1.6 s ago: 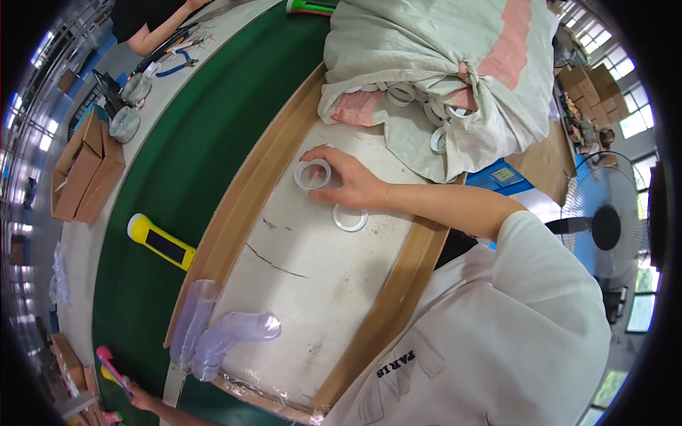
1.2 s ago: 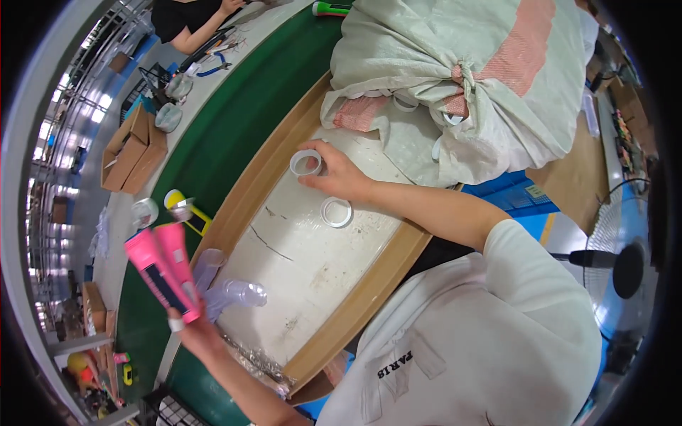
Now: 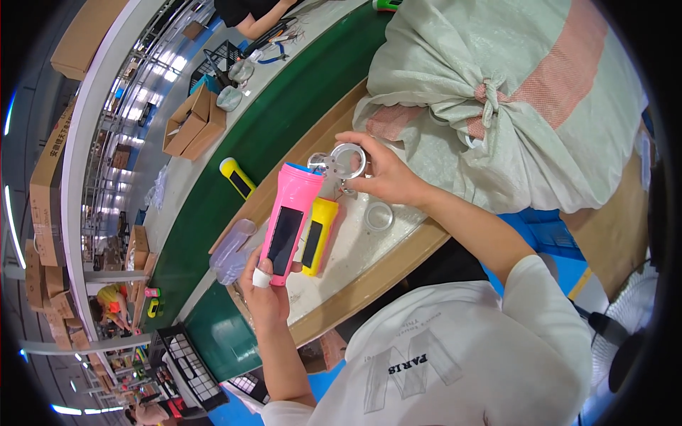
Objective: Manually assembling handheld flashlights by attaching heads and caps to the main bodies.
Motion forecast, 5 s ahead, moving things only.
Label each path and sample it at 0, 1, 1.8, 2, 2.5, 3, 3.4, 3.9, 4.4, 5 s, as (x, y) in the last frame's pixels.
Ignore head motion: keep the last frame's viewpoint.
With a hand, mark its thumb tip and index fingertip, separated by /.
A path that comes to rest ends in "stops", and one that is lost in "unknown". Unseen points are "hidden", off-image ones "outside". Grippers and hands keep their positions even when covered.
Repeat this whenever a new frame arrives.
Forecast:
pink and blue flashlight: (288, 224) (308, 230) (312, 234) (318, 253) (347, 258) (350, 214) (352, 212) (346, 236) (363, 248) (366, 236)
white flashlight head ring: (347, 161) (349, 165) (355, 200) (357, 216) (394, 227) (376, 208) (363, 195) (348, 180) (359, 200) (371, 198)
left hand: (265, 257)/(272, 238) (288, 260)/(293, 244) (295, 263)/(283, 236) (302, 286)/(304, 254) (340, 281)/(334, 244) (321, 259)/(326, 219) (341, 244)/(332, 211) (331, 260)/(352, 236) (376, 285)/(375, 250) (379, 262)/(355, 234)
right hand: (352, 185)/(340, 142) (353, 188)/(336, 151) (357, 220)/(333, 180) (354, 253)/(326, 209) (383, 217)/(358, 205) (359, 173)/(346, 187) (362, 163)/(351, 181) (364, 179)/(339, 170) (357, 205)/(339, 191) (370, 200)/(359, 183)

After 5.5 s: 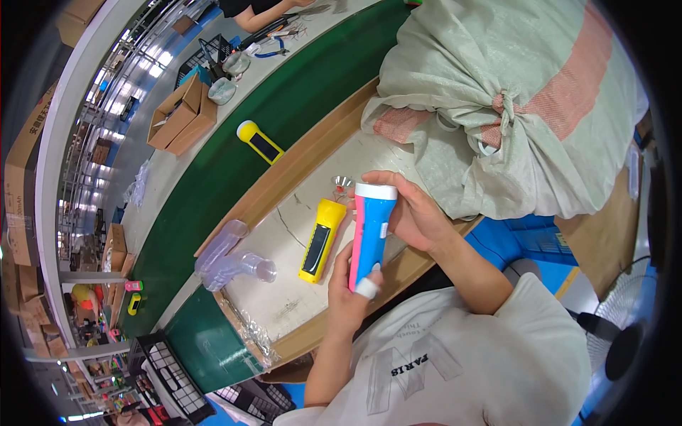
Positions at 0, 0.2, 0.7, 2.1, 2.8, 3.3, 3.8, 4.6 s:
pink and blue flashlight: (370, 240) (374, 245) (251, 176) (292, 136) stops
yellow and pink flashlight: (321, 241) (321, 241) (321, 241) (321, 241) (307, 246) (313, 275) (308, 263) (358, 296)
white flashlight head ring: (376, 192) (373, 191) (237, 143) (263, 130) stops
white flashlight head ring: hidden hidden (382, 220) (346, 222) (362, 203) (358, 208) (354, 222) hidden
left hand: (366, 268)/(365, 242) (358, 264)/(367, 244) (248, 193)/(261, 185) (324, 250)/(314, 230) (307, 269)/(294, 243) (298, 303)/(293, 269) (289, 296)/(283, 267) (349, 317)/(351, 291)
right hand: (396, 173)/(363, 176) (392, 178)/(364, 176) (382, 233)/(380, 205) (352, 246)/(337, 204) (364, 226)/(353, 182) (361, 231)/(348, 184) (356, 245)/(344, 207) (379, 264)/(358, 255)

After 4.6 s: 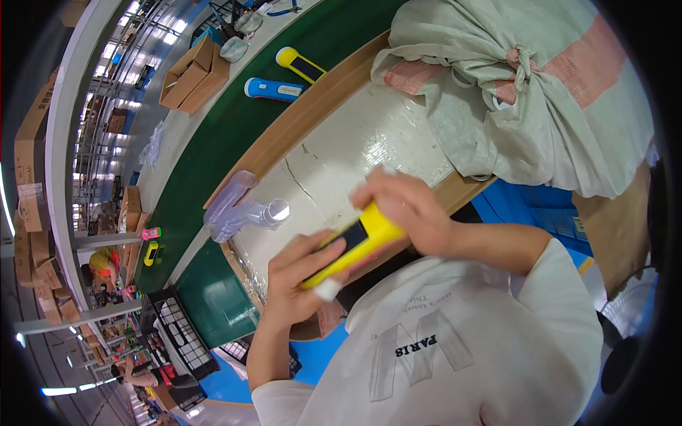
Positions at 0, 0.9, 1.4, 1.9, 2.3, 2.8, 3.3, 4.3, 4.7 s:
yellow and pink flashlight: (354, 245) (360, 212) (365, 219) (375, 205) (373, 207) (380, 222) (391, 230) (389, 213) (408, 238)
white flashlight head ring: hidden hidden (377, 173) (382, 158) (381, 156) (381, 178) (402, 191) (390, 170) (416, 191)
left hand: (346, 269)/(348, 240) (353, 236)/(343, 209) (368, 256)/(359, 219) (369, 243)/(361, 200) (379, 236)/(354, 198) (389, 246)/(388, 225) (406, 259)/(396, 227) (418, 247)/(386, 213) (419, 271)/(405, 238)
right hand: (378, 212)/(357, 202) (367, 152)/(354, 167) (381, 163)/(359, 169) (384, 147)/(370, 154) (400, 133)/(366, 141) (381, 171)/(364, 160) (400, 194)/(403, 186) (389, 173)/(375, 157) (423, 204)/(422, 185)

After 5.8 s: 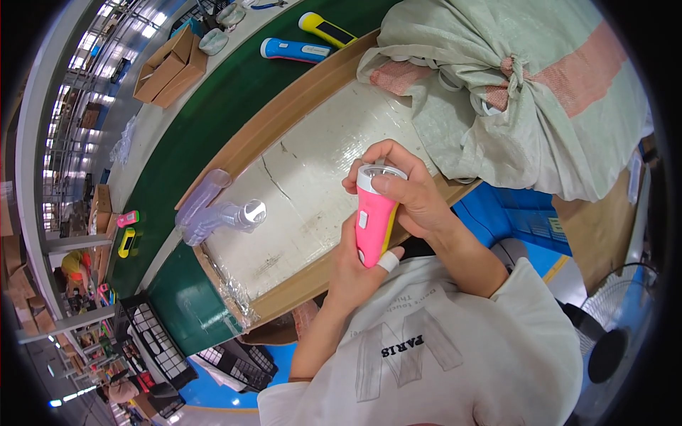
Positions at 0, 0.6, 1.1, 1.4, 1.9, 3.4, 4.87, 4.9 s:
yellow and pink flashlight: (374, 218) (375, 198) (394, 220) (394, 236) (379, 183) (366, 175) (349, 192) (351, 194)
white flashlight head ring: (382, 177) (380, 153) (400, 164) (398, 182) (388, 143) (375, 135) (360, 132) (363, 135)
left hand: (403, 254)/(366, 209) (380, 231)/(360, 190) (414, 260)/(397, 219) (406, 269)/(395, 228) (389, 218)/(363, 179) (381, 200)/(352, 168) (324, 188)/(373, 192) (322, 189)/(373, 193)
right hand: (377, 179)/(367, 165) (386, 156)/(388, 148) (401, 171)/(386, 147) (410, 193)/(398, 181) (398, 150)/(389, 136) (376, 157)/(364, 122) (381, 161)/(382, 126) (381, 160)/(379, 125)

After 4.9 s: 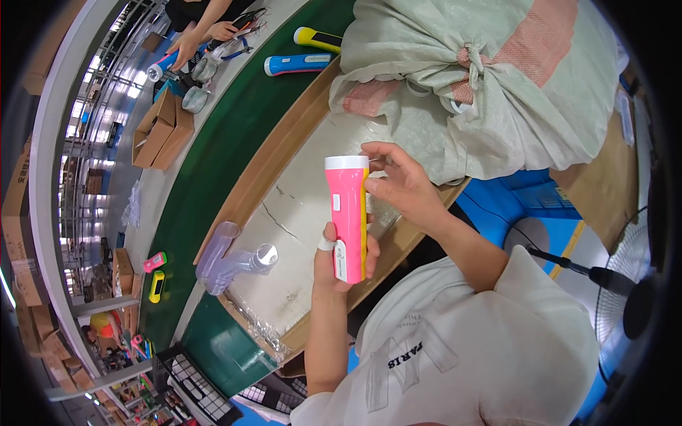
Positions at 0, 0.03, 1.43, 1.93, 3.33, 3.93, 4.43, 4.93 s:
yellow and pink flashlight: (348, 219) (350, 222) (278, 72) stops
pink and green flashlight: (155, 262) (155, 262) (155, 262) (155, 262) (155, 262) (155, 262) (162, 239) (216, 221)
yellow and green flashlight: (157, 286) (157, 286) (157, 286) (157, 286) (157, 286) (157, 278) (159, 253) (196, 219)
white flashlight head ring: (346, 162) (349, 164) (250, 89) stops
white flashlight head ring: hidden hidden hidden (296, 178) (302, 212) (315, 197) (310, 185) (323, 179)
white flashlight head ring: hidden hidden hidden (309, 154) (350, 146) stops
left hand: (322, 223)/(369, 215) (320, 225)/(369, 216) (235, 242)/(223, 229) (235, 245)/(235, 233) (180, 255)/(171, 255) (165, 244)/(168, 257) (167, 249)/(170, 251) (260, 237)/(253, 224)
right hand: (367, 187)/(361, 153) (366, 186)/(358, 153) (421, 98)/(422, 93) (313, 165)/(302, 170) (311, 233)/(292, 191) (322, 214)/(311, 180) (312, 207)/(309, 170) (322, 192)/(321, 157)

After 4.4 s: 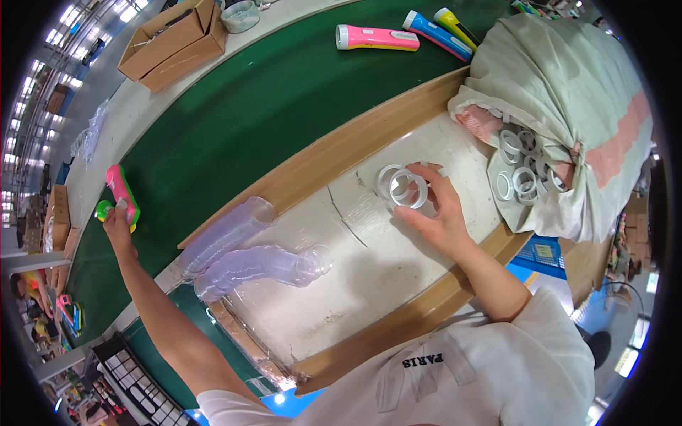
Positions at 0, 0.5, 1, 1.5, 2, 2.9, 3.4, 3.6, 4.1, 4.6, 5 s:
pink and green flashlight: (123, 194) (421, 226) (507, 271) (598, 302) (592, 285) (582, 349) (563, 299) (563, 290) (555, 378) (566, 298) (551, 295)
yellow and green flashlight: (111, 214) (404, 227) (549, 244) stops
white flashlight head ring: (407, 190) (429, 189) (473, 190) (473, 195) (472, 209) hidden hidden hidden (546, 369) hidden hidden
left hand: (119, 206)/(119, 208) (332, 242)/(318, 218) (355, 255)/(341, 240) (395, 319)/(376, 295) (393, 286)/(379, 262) (454, 364)/(459, 329) (450, 310)/(463, 280) (444, 301)/(463, 278) (482, 386)/(472, 338) (461, 318)/(474, 289) (442, 307)/(458, 281)
right hand: (399, 216)/(411, 171) (422, 204)/(435, 164) (462, 213)/(481, 171) (463, 220)/(482, 172) (462, 236)/(477, 188) (536, 344)/(525, 322) (496, 221)/(468, 230) (485, 204)/(460, 226) (549, 384)/(548, 372) (482, 216)/(461, 233) (487, 211)/(460, 226)

